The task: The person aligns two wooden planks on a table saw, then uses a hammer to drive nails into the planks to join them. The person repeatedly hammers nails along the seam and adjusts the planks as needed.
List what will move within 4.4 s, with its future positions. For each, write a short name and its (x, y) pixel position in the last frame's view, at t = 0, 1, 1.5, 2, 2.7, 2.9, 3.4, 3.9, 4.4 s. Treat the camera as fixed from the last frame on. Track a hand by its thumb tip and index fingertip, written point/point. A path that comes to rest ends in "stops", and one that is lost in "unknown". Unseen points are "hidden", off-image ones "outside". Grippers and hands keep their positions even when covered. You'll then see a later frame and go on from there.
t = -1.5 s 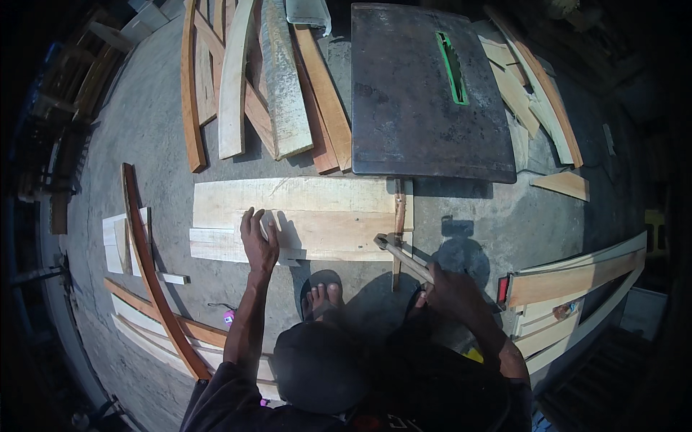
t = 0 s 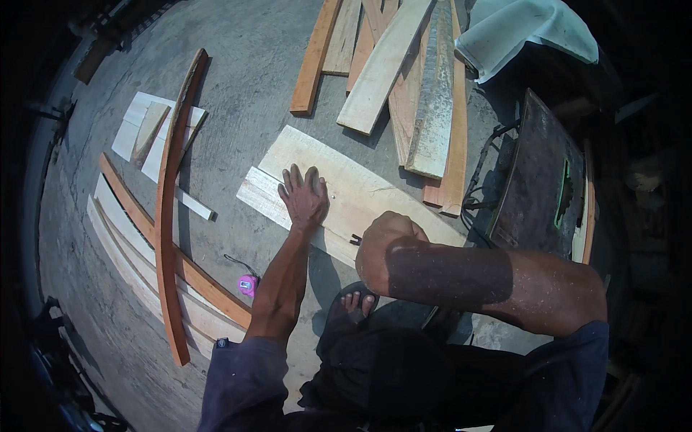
claw hammer with wooden handle: (361, 242) (457, 307) (417, 282) (343, 208) (317, 201) (324, 195) (391, 257) (462, 293) (481, 293)
bunch of small nails: hidden hidden hidden hidden hidden hidden hidden (406, 247) (421, 244)
left hand: (321, 181)/(311, 168) (345, 213)/(338, 200) (359, 269)/(356, 269) (315, 184)/(312, 187) (313, 182)/(310, 186) (310, 184)/(307, 189) (309, 184)/(306, 188) (404, 244)/(402, 244) (421, 237)/(413, 239)
right hand: (392, 283)/(394, 270) (500, 335)/(497, 319) (468, 299)/(466, 281) (350, 179)/(364, 169) (332, 183)/(339, 174) (344, 203)/(353, 193) (433, 291)/(436, 271) (502, 334)/(511, 313) (523, 336)/(531, 316)

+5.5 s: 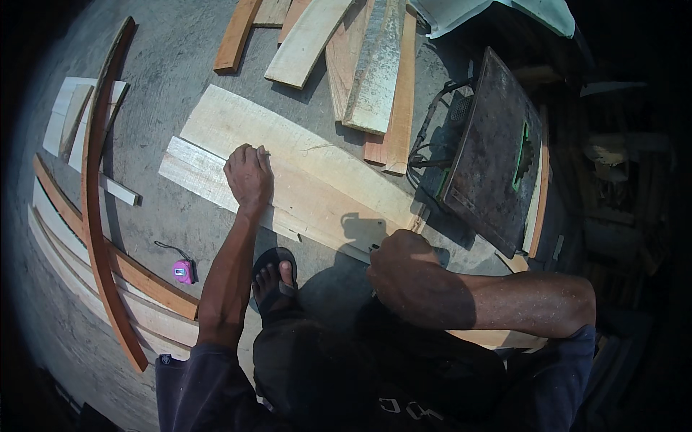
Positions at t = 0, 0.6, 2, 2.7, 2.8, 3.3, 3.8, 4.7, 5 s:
claw hammer with wooden handle: (376, 251) (409, 271) (445, 289) (431, 244) (402, 229) (417, 238) (436, 259) (410, 281) (394, 276)
bunch of small nails: (265, 153) (261, 152) (398, 243) (259, 136) (261, 137) (260, 139) (242, 141) (346, 205) (305, 188)
left hand: (262, 149)/(256, 151) (257, 149)/(252, 152) (397, 240)/(390, 235) (261, 130)/(252, 139) (259, 132)/(252, 140) (258, 136)/(251, 143) (241, 136)/(235, 143) (336, 190)/(345, 212) (294, 176)/(304, 196)
right hand: (394, 287)/(401, 284) (431, 302)/(440, 291) (478, 326)/(488, 309) (456, 271)/(453, 263) (434, 247)/(431, 242) (433, 271)/(434, 261) (465, 295)/(472, 281) (458, 320)/(462, 303) (445, 316)/(447, 297)

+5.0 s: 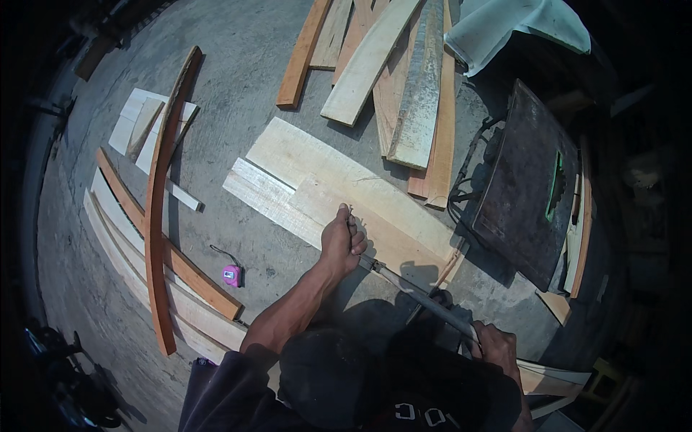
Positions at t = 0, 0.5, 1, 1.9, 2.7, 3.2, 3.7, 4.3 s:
claw hammer with wooden handle: (426, 301) (463, 322) hidden hidden hidden hidden hidden hidden
short pale wooden plank: (362, 229) (362, 229) (362, 229) (315, 184) (315, 180) (319, 184) stops
bunch of small nails: (351, 214) (265, 208) (265, 211) (277, 210) (274, 212) (280, 251) stops
left hand: (343, 203)/(350, 220) (254, 198)/(264, 213) (254, 204)/(263, 214) (266, 205)/(279, 216) (264, 206)/(279, 216) (271, 244)/(280, 261) stops
right hand: (471, 345)/(475, 325) (479, 382)/(488, 367) (414, 278)/(418, 240) (334, 242)/(348, 206) (342, 239)/(361, 202) (362, 265)/(368, 221) (365, 263)/(371, 220) (361, 265)/(367, 223)

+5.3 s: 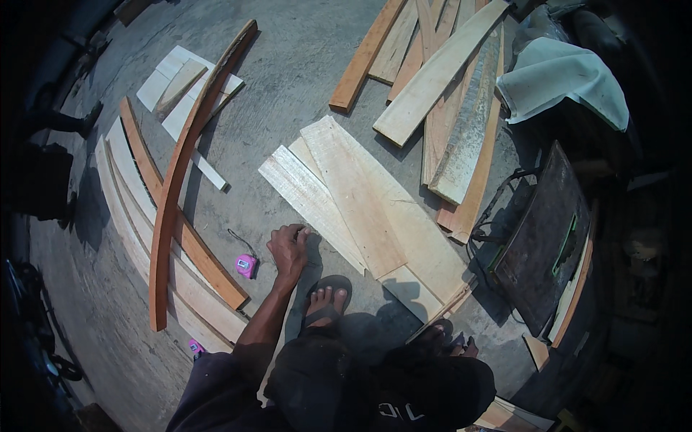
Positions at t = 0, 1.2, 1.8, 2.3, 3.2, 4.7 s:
claw hammer with wooden handle: hidden (396, 199) (359, 156) (370, 152) (364, 142) (418, 234)
left hand: (305, 229)/(301, 227) (335, 145)/(331, 143) stops
right hand: (457, 336)/(471, 331) (400, 227)/(409, 212) (369, 181)/(375, 163) (374, 178)/(380, 167) (371, 174)/(379, 160) (419, 250)/(426, 247)

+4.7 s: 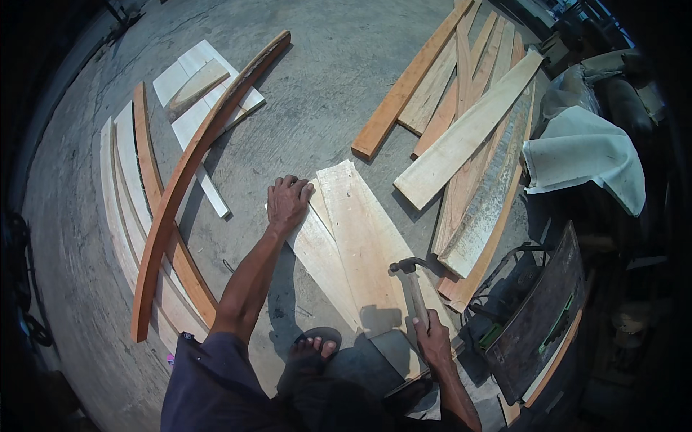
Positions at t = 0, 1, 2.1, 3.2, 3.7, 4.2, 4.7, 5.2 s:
claw hammer with wooden handle: (417, 299) (435, 299) (386, 365) (424, 342) (418, 343) (436, 380) (407, 419) (407, 419)
left hand: (308, 186)/(302, 178) (247, 291)/(237, 277) (351, 295)/(369, 270) (357, 295)/(369, 267) (351, 295)/(364, 269) (269, 267)/(263, 247) (281, 273)/(285, 254) (304, 300)/(308, 290)
right hand: (416, 317)/(422, 312) (431, 319)/(438, 312) (405, 383)/(404, 362) (420, 353)/(425, 352) (413, 357)/(418, 357) (428, 394)/(421, 396) outside/(368, 431) (377, 425)/(388, 423)

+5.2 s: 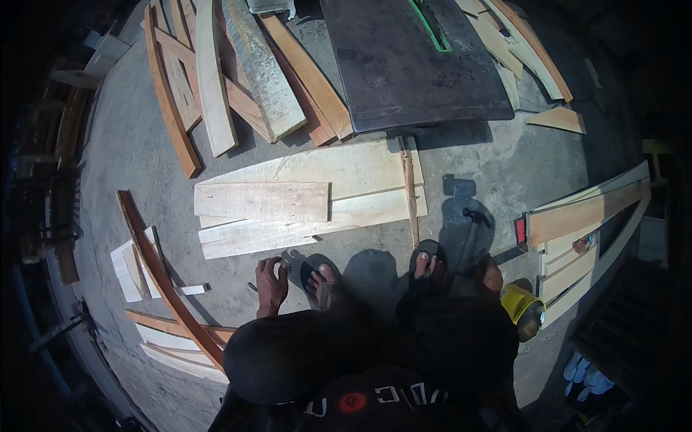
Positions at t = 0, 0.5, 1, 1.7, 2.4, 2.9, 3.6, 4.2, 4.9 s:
dark pencil: (505, 253) (502, 259) (340, 227) (348, 227) (346, 228) (346, 229) (337, 209) (339, 210) hidden
left hand: (284, 266)/(279, 258) (307, 267)/(302, 257) (319, 266)/(309, 239) (319, 264)/(312, 239) (318, 265)/(312, 240) (323, 269)/(311, 241) (320, 268)/(308, 240) (320, 262)/(309, 233) (311, 271)/(297, 248)
right hand: (479, 266)/(486, 254) (479, 263)/(483, 249) (335, 230)/(332, 228) (331, 230)/(331, 226) (331, 231)/(331, 227) (329, 231)/(331, 228) (326, 214)/(326, 196) (328, 219)/(329, 198) (416, 207)/(421, 196)

